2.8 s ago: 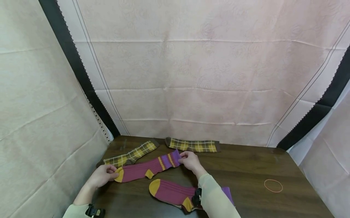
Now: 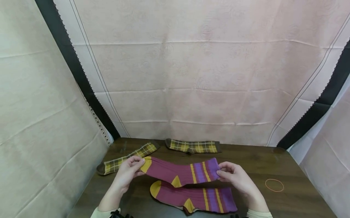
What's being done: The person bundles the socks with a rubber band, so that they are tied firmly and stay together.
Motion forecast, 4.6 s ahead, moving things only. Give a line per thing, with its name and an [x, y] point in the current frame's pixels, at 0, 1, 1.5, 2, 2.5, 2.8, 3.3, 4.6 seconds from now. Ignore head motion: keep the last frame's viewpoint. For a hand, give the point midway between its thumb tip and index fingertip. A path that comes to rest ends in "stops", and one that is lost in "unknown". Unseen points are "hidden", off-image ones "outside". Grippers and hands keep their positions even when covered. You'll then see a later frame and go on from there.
maroon sock with purple and yellow stripes: [178, 174] [191, 192] [192, 196] stops
left hand: [143, 161] [154, 173] [156, 177] [156, 180] [155, 183] [155, 185] [154, 186] [151, 184]
right hand: [215, 171] [231, 187] [232, 191] [232, 193] [231, 198] [229, 199] [229, 197] [230, 195]

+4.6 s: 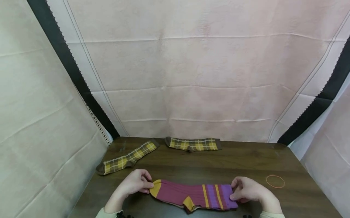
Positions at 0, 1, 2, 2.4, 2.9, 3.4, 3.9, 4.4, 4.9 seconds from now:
yellow and brown plaid sock: [192, 144] [192, 144] [192, 145] [192, 145] [192, 147] [190, 152] stops
left hand: [151, 184] [161, 154] [167, 143] [167, 145] [165, 148] [161, 152] stops
right hand: [231, 192] [222, 162] [219, 148] [220, 148] [218, 154] stops

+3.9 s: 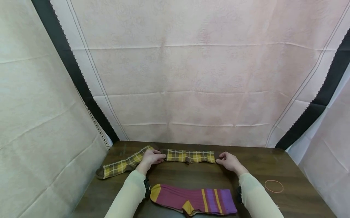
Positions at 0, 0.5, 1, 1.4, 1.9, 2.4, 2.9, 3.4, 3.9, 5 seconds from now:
yellow and brown plaid sock: [190, 156] [190, 157] [190, 157] [189, 158] [190, 160] [188, 162] [187, 166] [188, 169] [190, 179] [192, 198]
left hand: [162, 155] [162, 156] [162, 155] [161, 155] [161, 155] [161, 157] [157, 156] [155, 160] [154, 167] [154, 183]
right hand: [217, 159] [218, 161] [217, 160] [218, 159] [218, 158] [215, 158] [215, 163] [220, 166] [226, 178] [232, 193]

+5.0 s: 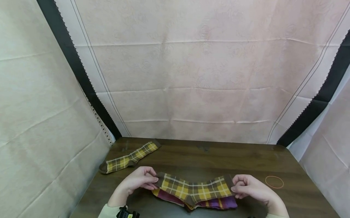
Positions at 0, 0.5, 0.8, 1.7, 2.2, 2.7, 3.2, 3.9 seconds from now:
yellow and brown plaid sock: [131, 158] [131, 158] [131, 158] [131, 158] [131, 158] [130, 157] [130, 157] [151, 159]
left hand: [156, 178] [156, 181] [156, 182] [155, 183] [151, 168] [145, 149] [147, 151] [165, 156]
right hand: [233, 189] [231, 192] [230, 195] [233, 199] [233, 191] [229, 176] [228, 178] [226, 173]

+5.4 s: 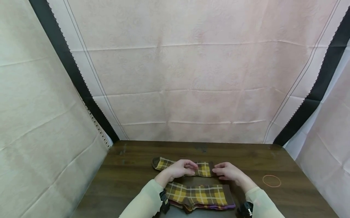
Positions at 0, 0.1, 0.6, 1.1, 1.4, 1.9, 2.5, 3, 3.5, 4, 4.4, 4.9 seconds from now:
yellow and brown plaid sock: [183, 168] [183, 168] [184, 170] [182, 169] [182, 170] [182, 170] [182, 169] [182, 170] [181, 169] [184, 168] [187, 174] [191, 189]
left hand: [195, 170] [195, 170] [187, 167] [160, 155] [153, 157] [153, 160] [152, 160] [152, 160] [152, 158] [152, 156] [152, 160] [155, 175]
right hand: [213, 168] [212, 169] [213, 171] [214, 171] [213, 171] [213, 171] [214, 171] [213, 171] [212, 167] [217, 164] [222, 168] [229, 182]

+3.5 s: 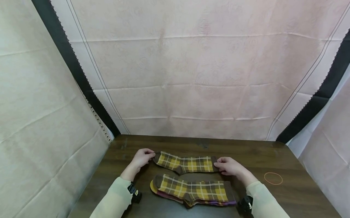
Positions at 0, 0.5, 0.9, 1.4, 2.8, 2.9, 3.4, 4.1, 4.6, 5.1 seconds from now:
yellow and brown plaid sock: [183, 165] [186, 164] [189, 170] [193, 186] [192, 188] [192, 188] [189, 185] [189, 185] [187, 185] [185, 185]
left hand: [153, 154] [153, 152] [154, 156] [157, 171] [158, 173] [163, 169] [213, 189] [215, 188] [213, 183] [212, 181]
right hand: [214, 164] [220, 161] [224, 165] [231, 179] [228, 188] [226, 184] [222, 172] [222, 172] [231, 169] [264, 177]

